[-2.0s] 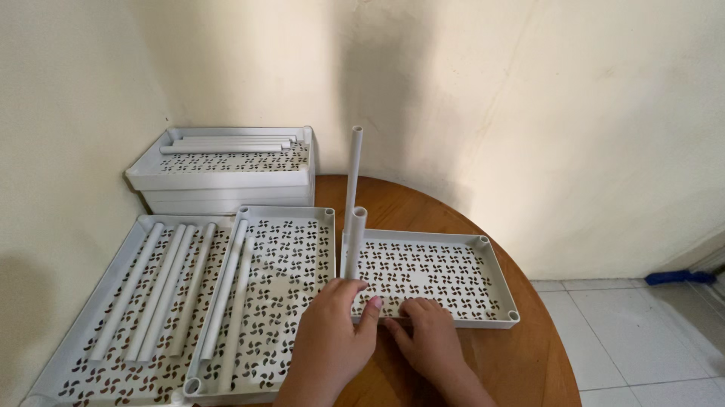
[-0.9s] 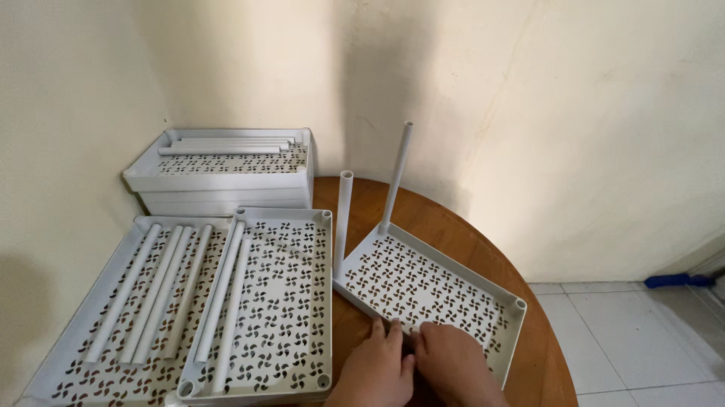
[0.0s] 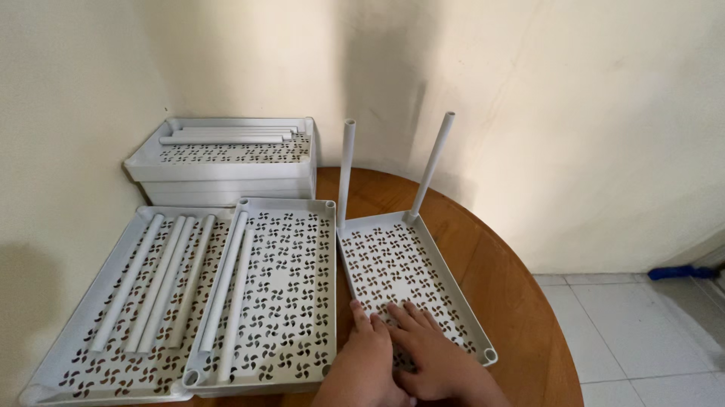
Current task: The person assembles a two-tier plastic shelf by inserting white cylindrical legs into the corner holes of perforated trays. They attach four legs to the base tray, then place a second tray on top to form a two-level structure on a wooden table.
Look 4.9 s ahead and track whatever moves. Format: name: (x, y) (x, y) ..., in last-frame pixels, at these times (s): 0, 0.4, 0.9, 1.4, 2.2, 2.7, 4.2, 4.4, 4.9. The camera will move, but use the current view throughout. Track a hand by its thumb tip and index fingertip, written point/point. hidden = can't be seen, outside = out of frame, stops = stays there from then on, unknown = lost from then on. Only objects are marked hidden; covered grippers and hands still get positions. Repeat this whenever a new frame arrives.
white perforated tray with two legs: (402, 289) (391, 282) (391, 276) (390, 276) (385, 275) (387, 269) (381, 267) stops
white cylindrical leg: (237, 303) (237, 303) (237, 303) (237, 303) (237, 303) (237, 303) (281, 288) (304, 273) (328, 255)
left hand: outside/(364, 317) (372, 378)/(360, 327) (362, 358)/(350, 323) (345, 349)/(348, 332) (354, 355)/(349, 346) (357, 356)/(351, 349) (288, 306)/(281, 281) (316, 297)/(295, 255) (337, 293)/(328, 269)
right hand: (397, 374)/(379, 317) (396, 382)/(383, 331) (380, 366)/(377, 329) (376, 363)/(379, 333) (378, 363)/(379, 329) (377, 360)/(378, 329) (327, 359)/(323, 336) (322, 353)/(317, 320) (334, 338)/(336, 307)

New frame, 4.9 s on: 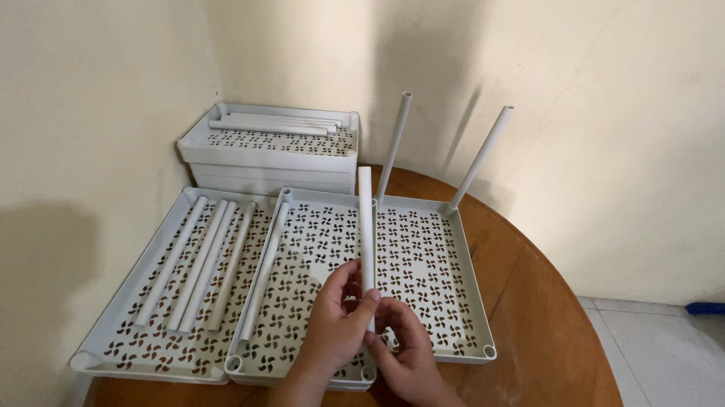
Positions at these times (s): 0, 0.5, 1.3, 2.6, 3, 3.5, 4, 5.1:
white perforated tray with two legs: (421, 270) (421, 270) (421, 270) (421, 270) (421, 270) (421, 270) (428, 275) (445, 286)
white cylindrical leg: (367, 251) (374, 252) (463, 328) (423, 280) (415, 286) (418, 299) (410, 308) (425, 302)
left hand: (376, 291)/(367, 266) (381, 294)/(376, 270) (443, 335)/(433, 329) outside/(450, 379) outside/(449, 390) (392, 335)/(383, 308) (412, 344)/(402, 311) (430, 327)/(431, 321)
right hand: (367, 336)/(372, 305) (368, 341)/(376, 304) (432, 318)/(420, 294) (410, 317)/(396, 312) (403, 327)/(391, 320) (396, 338)/(387, 326) (396, 344)/(388, 336) (383, 354)/(405, 355)

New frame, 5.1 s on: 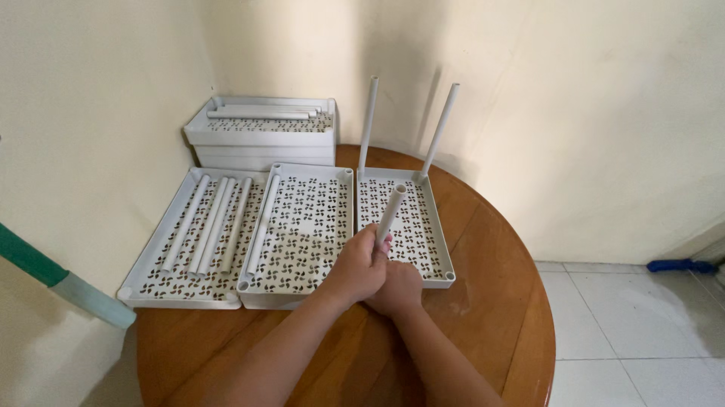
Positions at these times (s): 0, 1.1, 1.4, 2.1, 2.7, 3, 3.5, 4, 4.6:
white cylindrical leg: (383, 231) (379, 226) (374, 226) (373, 227) (375, 233) (372, 230) (371, 256) (376, 239) (377, 232)
left hand: (386, 246)/(388, 245) (383, 230)/(382, 224) (374, 230)/(383, 237) (378, 234)/(373, 234) (374, 244)/(378, 242) (379, 245)/(381, 247) (389, 249)/(379, 271) (380, 242)/(385, 246) (381, 238)/(373, 234)

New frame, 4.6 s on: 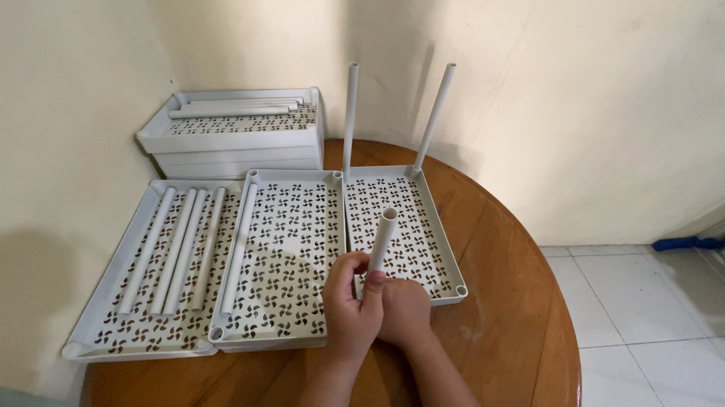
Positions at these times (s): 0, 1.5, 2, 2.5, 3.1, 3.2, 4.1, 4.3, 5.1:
white cylindrical leg: (376, 259) (376, 258) (376, 255) (391, 259) (408, 257) stops
left hand: (382, 268)/(372, 260) (383, 270)/(376, 257) (385, 270)/(384, 259) (393, 275)/(388, 256) (401, 319)/(378, 273) (402, 319)/(371, 276) (392, 303)/(377, 276) (395, 311)/(389, 288) (394, 295)/(370, 277)
right hand: (360, 306)/(373, 305) (362, 305)/(376, 306) (361, 308)/(373, 307) (367, 305)/(371, 298) (410, 278)/(397, 261) (408, 275)/(385, 266) (397, 280)/(383, 286) (408, 280)/(386, 282) (394, 279)/(384, 284)

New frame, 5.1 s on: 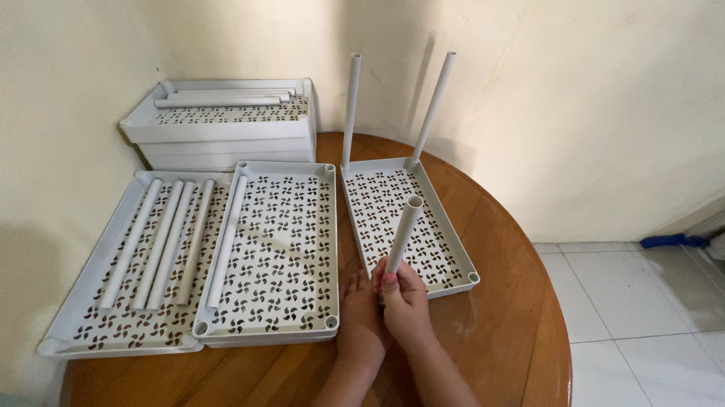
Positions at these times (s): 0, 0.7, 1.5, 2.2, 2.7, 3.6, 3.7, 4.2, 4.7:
left hand: (385, 287)/(361, 269) (387, 300)/(370, 272) (390, 301)/(375, 274) (392, 280)/(388, 274) (390, 292)/(382, 264) (395, 303)/(387, 285) (396, 302)/(388, 272) (393, 277)/(388, 276) (393, 301)/(386, 282)
right hand: (385, 270)/(375, 276) (396, 273)/(380, 286) (411, 264)/(380, 257) (393, 271)/(378, 271) (399, 271)/(375, 279) (416, 268)/(383, 262) (411, 267)/(378, 267) (400, 271)/(383, 276) (403, 264)/(372, 271)

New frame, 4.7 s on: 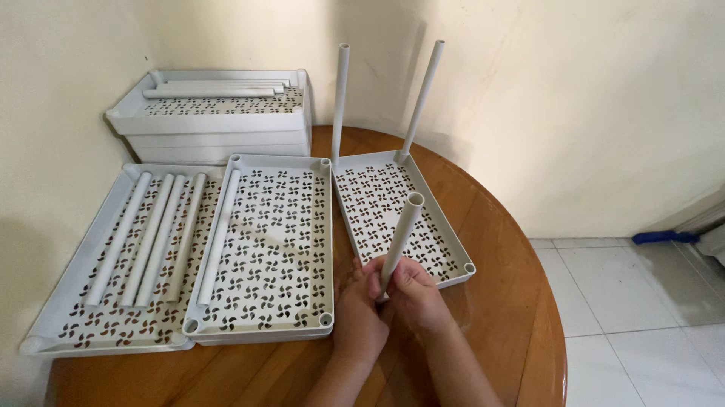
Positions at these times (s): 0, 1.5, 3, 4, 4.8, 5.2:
white perforated tray with two legs: (393, 218) (405, 225) stops
white cylindrical leg: (395, 249) (408, 251) (405, 252) (406, 252) (401, 261) (408, 259)
right hand: (401, 263)/(369, 270) (406, 270)/(384, 275) (412, 269)/(382, 273) (414, 270)/(382, 266) (386, 281)/(387, 273) (395, 285)/(384, 268)

